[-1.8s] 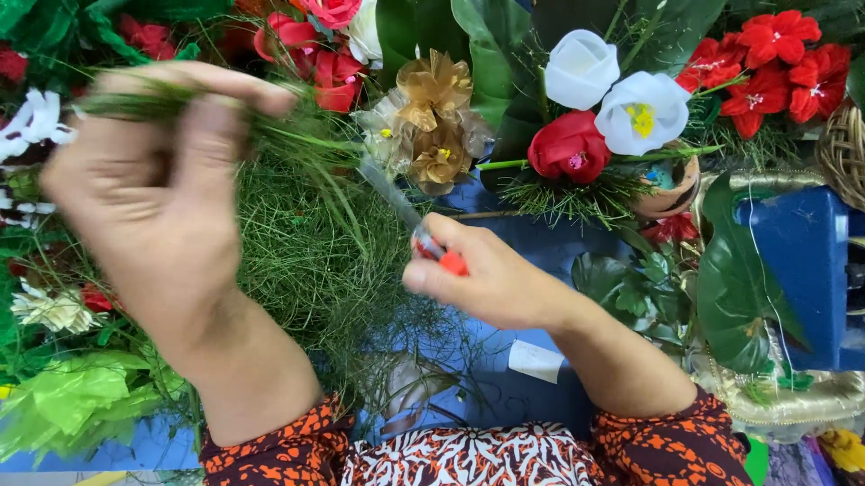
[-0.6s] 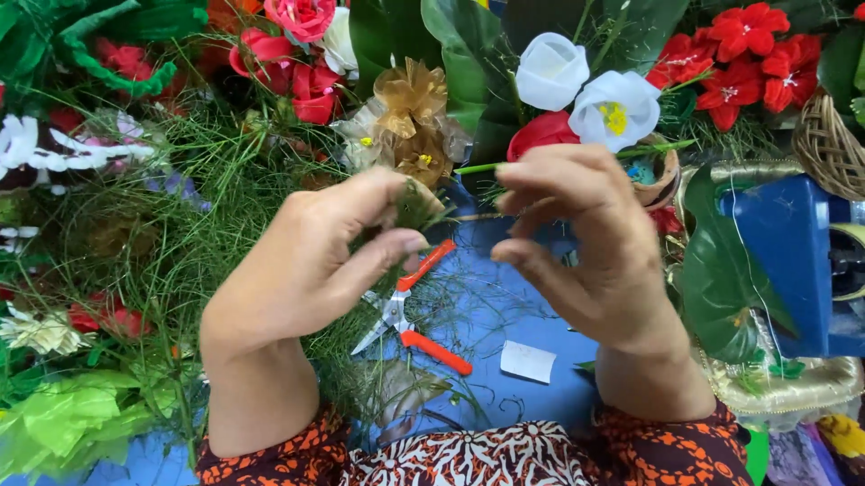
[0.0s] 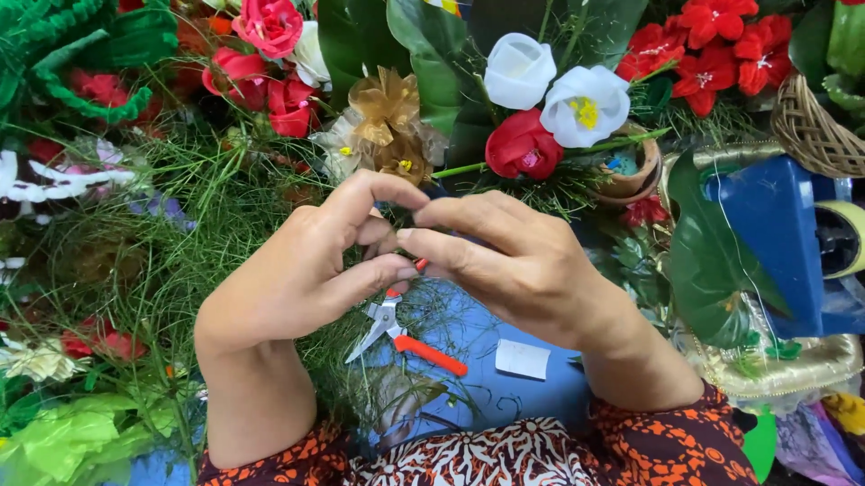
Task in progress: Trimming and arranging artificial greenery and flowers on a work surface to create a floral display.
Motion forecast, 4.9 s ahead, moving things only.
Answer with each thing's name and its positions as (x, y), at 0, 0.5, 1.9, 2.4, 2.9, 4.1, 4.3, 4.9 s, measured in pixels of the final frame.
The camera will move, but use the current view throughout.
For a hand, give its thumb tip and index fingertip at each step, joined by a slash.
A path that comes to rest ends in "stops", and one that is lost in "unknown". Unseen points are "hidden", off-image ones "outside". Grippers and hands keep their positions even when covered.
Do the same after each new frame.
small bunch of wispy green sprigs: (400, 223) (405, 227) (381, 155) (363, 163) (363, 162) (379, 153) (384, 156) (382, 163)
left hand: (411, 261)/(420, 217) (387, 221)/(408, 159) (398, 194)/(417, 159) (391, 169)/(408, 173) (392, 167)/(404, 153) (409, 165)/(419, 150) (415, 169)/(419, 146) (425, 164)/(428, 156)
right hand: (429, 268)/(409, 240) (441, 215)/(438, 209) (444, 192)/(436, 180) (426, 207)/(412, 198) (435, 197)/(419, 202) (439, 195)/(432, 191) (439, 199)/(435, 190) (458, 190)/(450, 186)

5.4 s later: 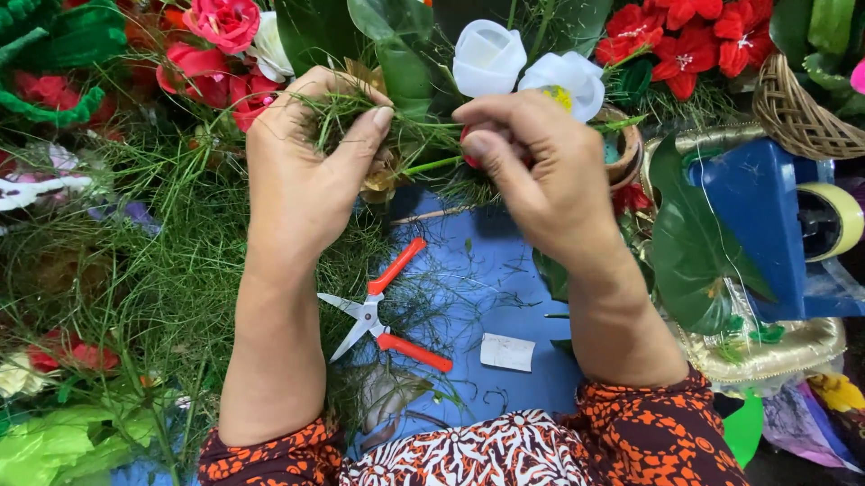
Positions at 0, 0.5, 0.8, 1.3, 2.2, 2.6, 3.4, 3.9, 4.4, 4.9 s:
small bunch of wispy green sprigs: (365, 119) (390, 112) (401, 104) (416, 102) (424, 104) (426, 106) (434, 100) (442, 97) (444, 105) (444, 105)
left hand: (381, 105)/(382, 106) (414, 98)/(398, 92) (425, 93)/(414, 92) (419, 90)/(421, 82) (452, 113)/(444, 106) (455, 125)/(433, 93) (449, 111)/(434, 113) (440, 97)/(436, 83) (418, 92)/(423, 80) (424, 123)/(421, 94)
right hand: (471, 137)/(460, 117) (537, 94)/(531, 85) (548, 90)/(543, 80) (561, 87)/(561, 74) (557, 92)/(556, 77) (558, 90)/(559, 75) (578, 76)/(581, 64) (661, 47)/(637, 38) (637, 47)/(628, 42) (635, 52)/(624, 47)

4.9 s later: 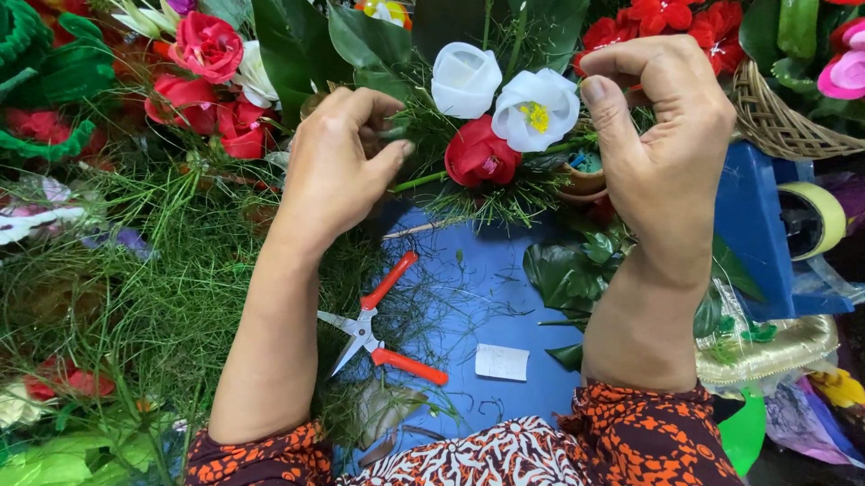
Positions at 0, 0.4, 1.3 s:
left hand: (403, 142)/(399, 114) (404, 113)/(405, 110) (379, 104)/(384, 89)

